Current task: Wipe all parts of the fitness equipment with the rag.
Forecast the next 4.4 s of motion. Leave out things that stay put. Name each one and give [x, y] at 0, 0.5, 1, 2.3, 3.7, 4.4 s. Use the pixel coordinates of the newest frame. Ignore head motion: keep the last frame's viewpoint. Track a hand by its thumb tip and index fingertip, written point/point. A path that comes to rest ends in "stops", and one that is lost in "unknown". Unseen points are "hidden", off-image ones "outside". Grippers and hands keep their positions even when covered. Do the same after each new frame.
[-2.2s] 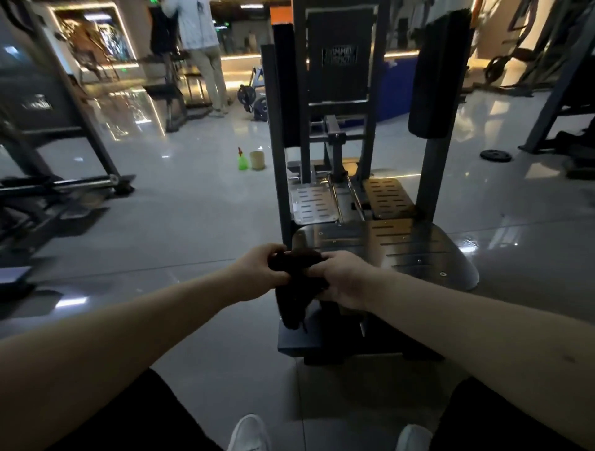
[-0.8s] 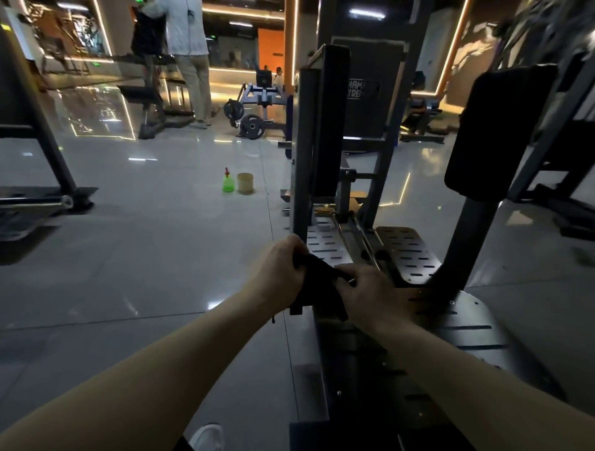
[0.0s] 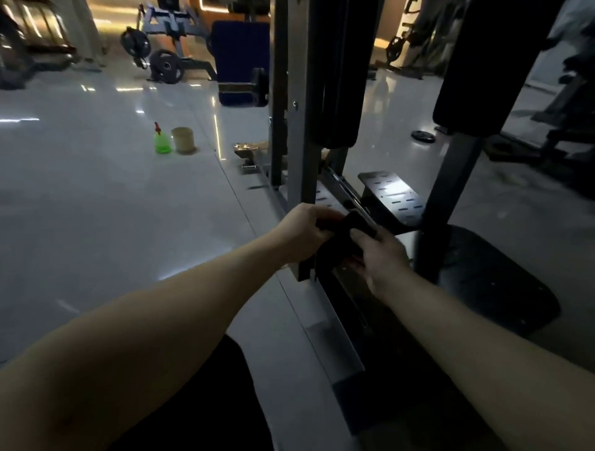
dark red rag: [342, 239] [341, 222] outside [279, 39] [301, 69] [305, 163]
left hand: [331, 231]/[344, 219] [296, 166]/[293, 168] [292, 64]/[297, 43] outside/[268, 2] [316, 69]/[305, 53] [312, 166]/[300, 153]
right hand: [351, 231]/[353, 224] [352, 215]/[356, 206] outside outside outside [337, 20]/outside

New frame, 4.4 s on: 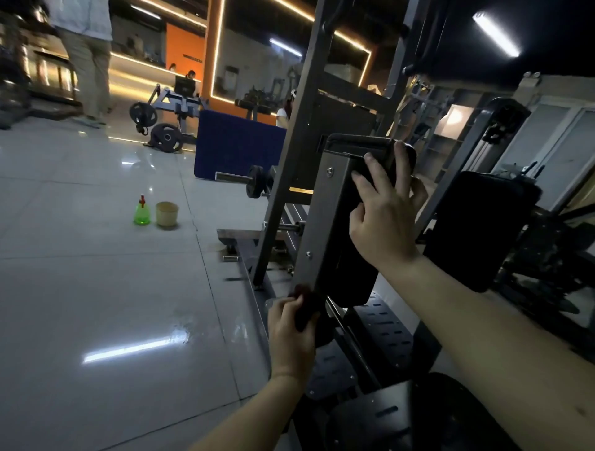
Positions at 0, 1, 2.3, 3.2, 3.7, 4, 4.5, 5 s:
dark red rag: [310, 312] [319, 222] [295, 368] [302, 363] [277, 428] [295, 367] [277, 405] [301, 294]
left hand: [316, 316]/[306, 300] [321, 220]/[318, 207] [300, 368]/[287, 348] [309, 360]/[290, 350] [275, 437]/[271, 418] [303, 365]/[285, 343] [287, 410]/[273, 387] [309, 301]/[298, 279]
right hand: [367, 204]/[358, 175] [333, 219]/[345, 181] [333, 283]/[330, 239] [325, 285]/[331, 243] [325, 286]/[333, 245] [324, 286]/[332, 244] [325, 286]/[332, 245] [332, 287]/[331, 245]

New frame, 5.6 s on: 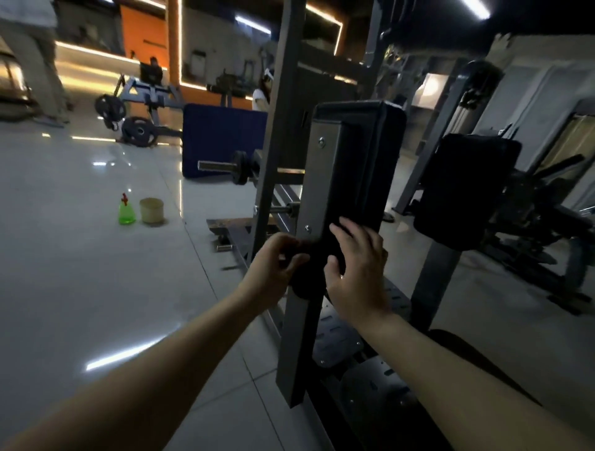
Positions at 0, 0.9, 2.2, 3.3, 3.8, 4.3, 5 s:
dark red rag: [310, 268] [326, 184] [248, 431] [251, 328] [253, 304] [290, 299] [258, 278]
left hand: [304, 258]/[302, 248] [297, 221]/[313, 195] [250, 405]/[247, 396] [259, 306]/[260, 305] [252, 287]/[256, 290] [258, 285]/[265, 290] [248, 278]/[251, 279]
right hand: [334, 256]/[333, 225] [326, 195]/[333, 171] [293, 430]/[287, 435] [273, 308]/[277, 316] [263, 302]/[282, 292] [270, 310]/[296, 294] [253, 276]/[273, 270]

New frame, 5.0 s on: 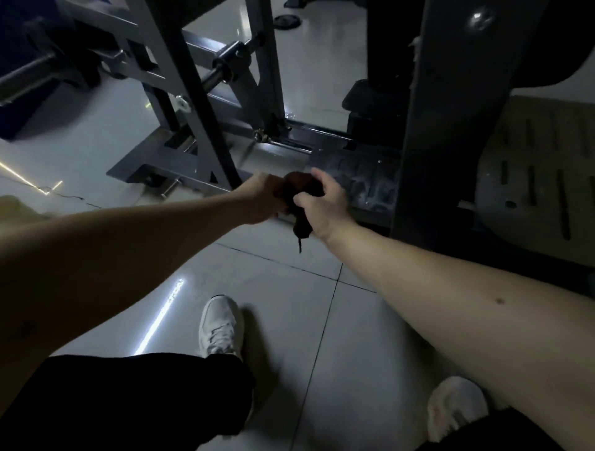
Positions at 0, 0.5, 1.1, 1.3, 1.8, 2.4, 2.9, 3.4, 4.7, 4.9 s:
dark red rag: [299, 195] [335, 153] [326, 182] [350, 174] [321, 199] [294, 207] [278, 198] [307, 189] [365, 164] [422, 183]
left hand: [284, 205]/[286, 204] [296, 185]/[296, 184] [299, 186]/[296, 183] [296, 189]/[294, 183] [299, 174]/[284, 175] [287, 178]/[288, 178] [259, 164]/[263, 166] [295, 158]/[292, 160] [311, 154]/[317, 152] [313, 155]/[321, 147]
right hand: [299, 199]/[310, 172] [321, 167]/[331, 146] [322, 201]/[328, 180] [339, 184]/[349, 169] [327, 187]/[322, 174] [292, 210]/[298, 176] [272, 201]/[281, 186] [309, 181]/[307, 165] [354, 180]/[382, 165] [391, 183]/[427, 194]

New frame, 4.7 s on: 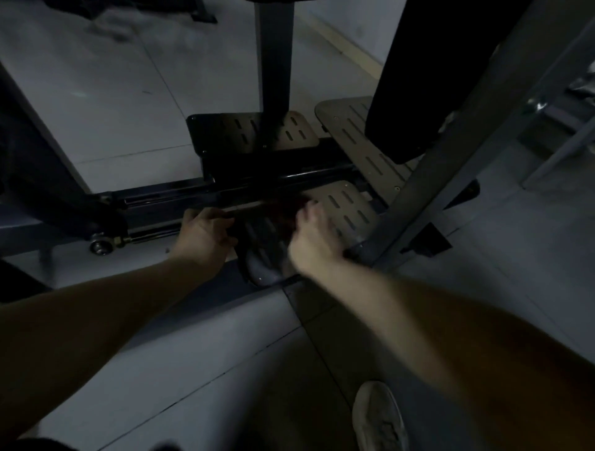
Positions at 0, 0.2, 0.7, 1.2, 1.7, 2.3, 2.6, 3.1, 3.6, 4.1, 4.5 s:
dark red rag: [296, 214] [359, 208] [329, 204] [273, 234] [257, 285] [257, 264] [288, 214] [327, 195] [318, 198] [310, 212] [244, 257]
right hand: [299, 235]/[310, 206] [335, 220]/[365, 214] [318, 218]/[334, 205] [285, 253]/[280, 231] [283, 300]/[263, 287] [287, 292]/[276, 274] [281, 235]/[283, 218] [311, 208]/[326, 193] [311, 212]/[319, 197] [306, 225]/[308, 207] [267, 288]/[256, 273]

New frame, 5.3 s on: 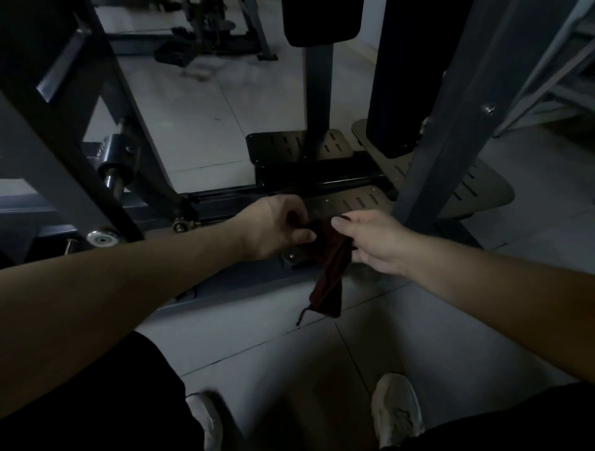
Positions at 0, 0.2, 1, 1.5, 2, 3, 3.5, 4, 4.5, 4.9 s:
dark red rag: [328, 260] [314, 264] [305, 250] [289, 249] [298, 250] [321, 267] [338, 196] [360, 203] [304, 232] [294, 213]
left hand: [315, 235]/[307, 226] [323, 255]/[314, 255] [289, 197]/[287, 198] [299, 185]/[301, 188] [280, 185]/[280, 185] [294, 247]/[291, 243] [274, 231]/[271, 226] [267, 225]/[270, 221] [268, 225]/[269, 212] [266, 216]/[267, 213]
right hand: [332, 222]/[323, 228] [325, 222]/[318, 226] [336, 258]/[329, 241] [310, 270]/[305, 261] [312, 250]/[307, 246] [321, 257]/[321, 252] [333, 205]/[336, 188] [328, 200]/[335, 188] [291, 250]/[289, 233] [286, 216]/[285, 203]

